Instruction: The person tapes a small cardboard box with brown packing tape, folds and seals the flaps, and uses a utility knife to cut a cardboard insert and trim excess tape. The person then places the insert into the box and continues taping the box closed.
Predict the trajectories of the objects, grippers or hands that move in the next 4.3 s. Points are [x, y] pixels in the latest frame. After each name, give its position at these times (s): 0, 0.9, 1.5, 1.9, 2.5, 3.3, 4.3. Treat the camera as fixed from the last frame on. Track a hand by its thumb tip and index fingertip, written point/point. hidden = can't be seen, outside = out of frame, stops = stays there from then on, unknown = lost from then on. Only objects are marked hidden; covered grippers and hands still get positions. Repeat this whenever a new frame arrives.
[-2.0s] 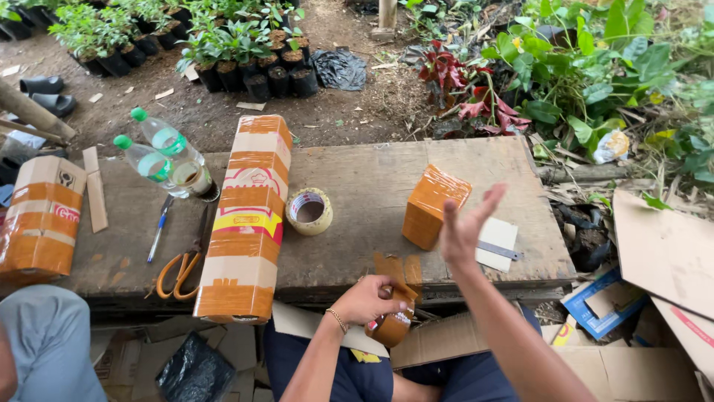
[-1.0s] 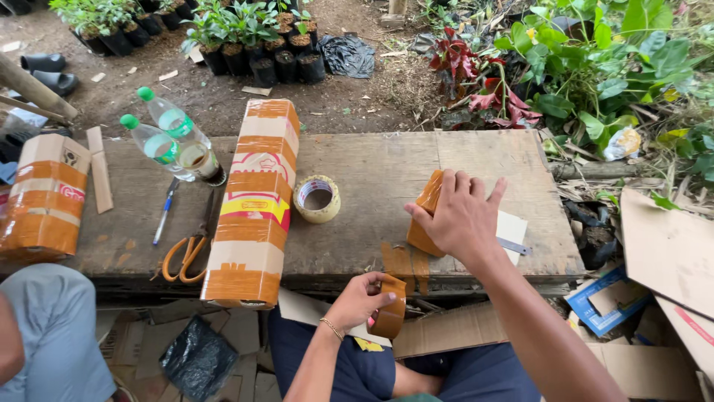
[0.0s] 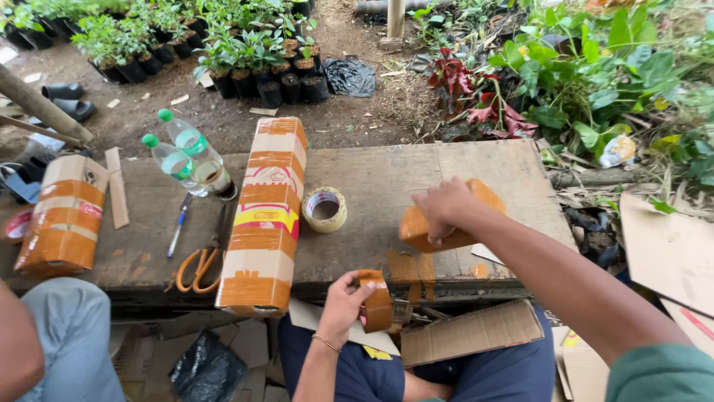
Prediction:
small box wrapped in brown tape: [452, 219] [434, 227] [447, 221] [453, 217] [450, 217] [450, 217] [435, 219]
brown packing tape roll: [374, 300] [370, 297] [367, 227] [373, 220] [367, 227] stops
small square cardboard piece printed RAB: [486, 254] [486, 254] [486, 254] [486, 254] [486, 254] [529, 234] [522, 167]
utility knife blade: [511, 242] [511, 242] [511, 242] [511, 242] [505, 240] [547, 230] [547, 230]
left hand: [373, 284]/[374, 276] [368, 283]/[368, 272] [390, 250]/[394, 225] [387, 239]/[399, 228] [408, 247]/[400, 214] [455, 255]/[398, 192] [456, 248]/[423, 184]
right hand: [440, 245]/[421, 205] [437, 259]/[451, 201] [413, 252]/[472, 227] [421, 253]/[467, 236] [512, 253]/[517, 245] [498, 267]/[516, 222] [451, 251]/[465, 201]

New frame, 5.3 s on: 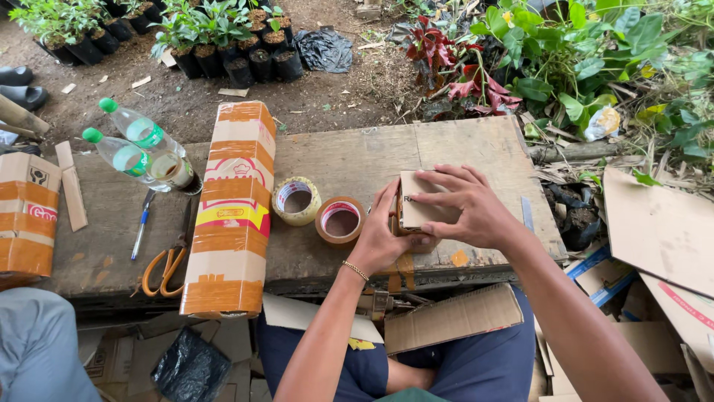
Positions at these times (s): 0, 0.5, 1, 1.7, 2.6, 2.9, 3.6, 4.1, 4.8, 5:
small box wrapped in brown tape: [411, 226] [424, 212] stops
small square cardboard piece printed RAB: [428, 200] [430, 199] [443, 195] [462, 195] [532, 218] [525, 217] stops
utility knife blade: [528, 213] [528, 213] [528, 213] [528, 213] [528, 213] [528, 213] [528, 213] [569, 197] [511, 192] [524, 191]
left hand: [429, 241]/[399, 178] [397, 200]/[395, 173] [406, 196]/[410, 167] [466, 212]/[460, 189] [521, 206]/[517, 204] [513, 205]/[509, 203] [511, 209]/[511, 206] [505, 208]/[506, 208] stops
right hand: [424, 233]/[413, 200] [421, 232]/[409, 200] [480, 218]/[470, 198] [484, 214]/[484, 210] [532, 240]/[539, 223] [521, 237]/[571, 234] [528, 230]/[556, 222] [575, 209]/[573, 217] [512, 212]/[520, 230] [518, 207]/[516, 231]

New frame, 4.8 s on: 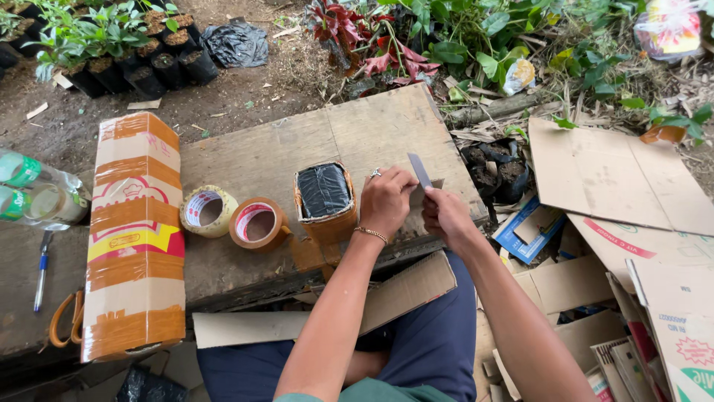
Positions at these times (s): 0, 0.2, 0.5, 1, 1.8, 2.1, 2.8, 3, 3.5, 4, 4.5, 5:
utility knife blade: [419, 171] [428, 168] [425, 169] [424, 164] [424, 195] [422, 207] [421, 178] [422, 179] [424, 212] stops
left hand: [411, 186]/[412, 186] [411, 187]/[412, 187] [411, 187]/[413, 188] [411, 187]/[413, 189] [411, 186]/[411, 191] [409, 189]/[414, 180] [423, 195]/[420, 190] [426, 185]/[420, 184] [425, 186]/[420, 183] [427, 185]/[427, 185] stops
right hand: [429, 190]/[438, 207] [431, 185]/[434, 208] [428, 195]/[436, 208] [425, 189]/[432, 200] [426, 218]/[434, 229] [423, 228]/[433, 238] [430, 209]/[433, 212] [428, 210]/[435, 220] [423, 230]/[434, 248] [427, 212]/[436, 226] [426, 226]/[436, 245] [426, 212]/[433, 224]

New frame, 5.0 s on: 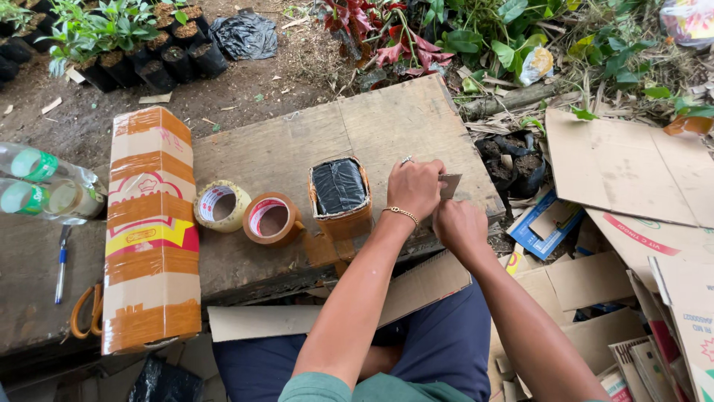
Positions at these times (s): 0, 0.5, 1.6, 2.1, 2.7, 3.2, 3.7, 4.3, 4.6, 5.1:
small square cardboard piece printed RAB: [445, 185] [445, 183] [440, 208] [359, 162] [332, 202] [331, 201] [329, 197] [341, 195] [341, 193] [369, 198]
utility knife blade: [440, 209] [439, 207] [502, 164] [449, 124] [339, 187] [337, 178] [346, 172] [385, 130] [379, 125] [422, 126]
left hand: [443, 181]/[442, 175] [441, 183]/[436, 174] [416, 198]/[419, 189] [327, 192]/[337, 179] [331, 240]/[288, 167] [330, 232]/[307, 170] [320, 221]/[311, 175] [322, 223]/[310, 175] [321, 224]/[309, 176] [347, 201]/[329, 163]
right hand: [441, 207]/[447, 219] [439, 214]/[446, 231] [495, 192]/[470, 206] [437, 156]/[408, 158] [347, 210]/[335, 199] [346, 203]/[336, 199] [349, 200]/[336, 197] [386, 156]/[362, 171] [380, 152]/[360, 168] [414, 159]/[394, 163]

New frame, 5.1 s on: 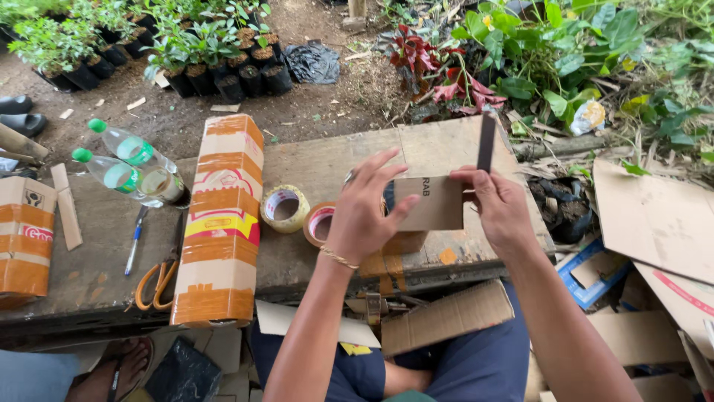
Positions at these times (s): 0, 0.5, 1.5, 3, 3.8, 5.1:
small square cardboard piece printed RAB: [428, 203] [490, 210] [480, 214] [481, 216] [486, 214] [492, 217]
utility knife blade: [486, 142] [563, 184] [494, 188] [487, 231] [488, 198] [491, 230]
left hand: [417, 201]/[406, 165] [485, 206]/[483, 204] [474, 214]/[474, 213] [478, 216]/[483, 212] [492, 213]/[484, 218] [499, 211]/[495, 209]
right hand: [477, 171]/[454, 174] [546, 206]/[531, 236] [488, 218]/[496, 226] [479, 261]/[488, 269] [483, 230]/[491, 240] [483, 247]/[493, 260]

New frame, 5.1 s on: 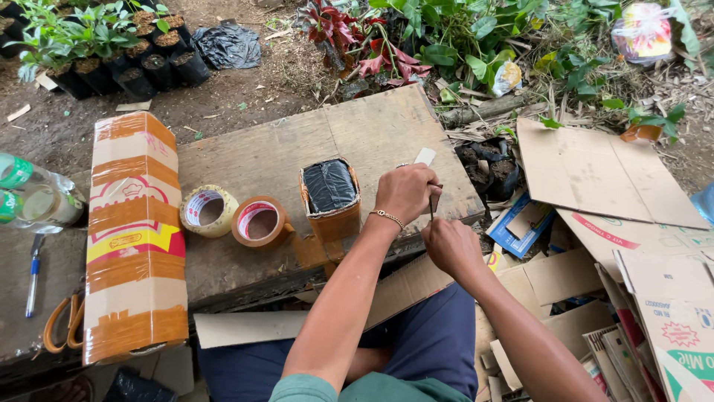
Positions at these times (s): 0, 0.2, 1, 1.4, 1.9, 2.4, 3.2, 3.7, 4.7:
small box wrapped in brown tape: [331, 199] [331, 199] [331, 199] [331, 199] [331, 199] [309, 226] [316, 228] [316, 228] hidden
small square cardboard piece printed RAB: [432, 195] [430, 199] [380, 206] [344, 211] [337, 193] [320, 206] [320, 199] [320, 196] [305, 191]
utility knife blade: [432, 209] [431, 214] [453, 182] [401, 200] stops
left hand: [438, 188]/[434, 188] [435, 189]/[432, 190] [435, 201]/[438, 168] [331, 173]/[326, 180] [316, 222]/[280, 155] [328, 242]/[296, 176] [318, 237]/[300, 172] [268, 196]/[257, 162] [234, 231]/[218, 179]
right hand: [428, 226]/[438, 238] [429, 235]/[441, 246] [457, 204]/[464, 213] [413, 183]/[412, 168] [353, 227]/[338, 193] [338, 230]/[325, 182] [340, 232]/[348, 142] [334, 223]/[326, 182] [283, 296]/[296, 204]

